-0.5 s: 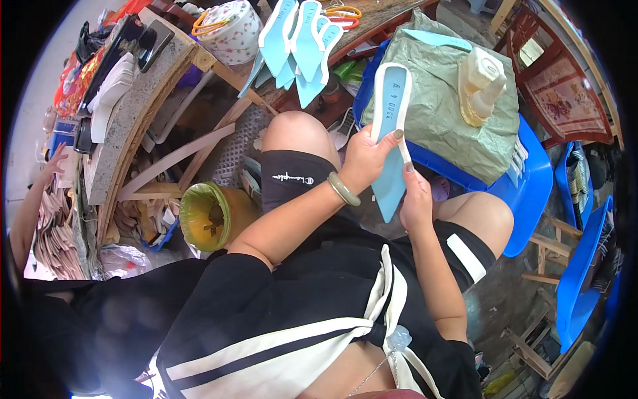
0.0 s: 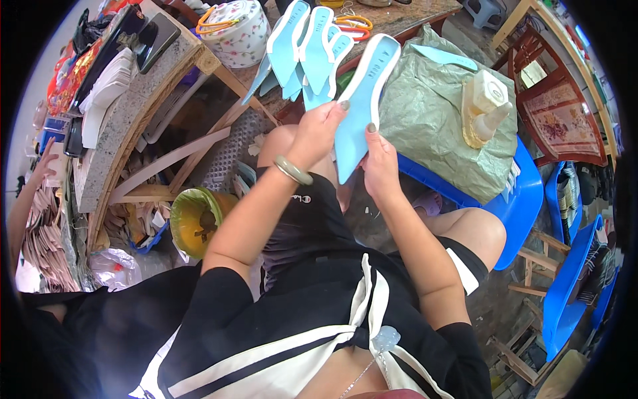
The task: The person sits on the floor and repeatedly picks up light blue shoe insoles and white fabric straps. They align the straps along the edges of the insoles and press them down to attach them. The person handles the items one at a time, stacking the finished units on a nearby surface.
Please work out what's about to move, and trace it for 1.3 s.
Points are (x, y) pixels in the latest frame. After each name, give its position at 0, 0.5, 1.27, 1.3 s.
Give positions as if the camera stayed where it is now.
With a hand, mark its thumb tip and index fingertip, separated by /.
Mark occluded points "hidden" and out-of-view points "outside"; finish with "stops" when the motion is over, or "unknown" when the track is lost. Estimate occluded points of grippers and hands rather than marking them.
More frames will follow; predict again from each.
light blue insole with white edge strap: (361, 106) (394, 118) (406, 194) (407, 194)
left hand: (341, 100)/(348, 105) (419, 80)/(425, 87) (443, 174)/(440, 174) (443, 174)/(441, 174)
right hand: (370, 127)/(354, 137) (390, 147)/(376, 154) (466, 150)/(453, 127) (463, 151)/(456, 126)

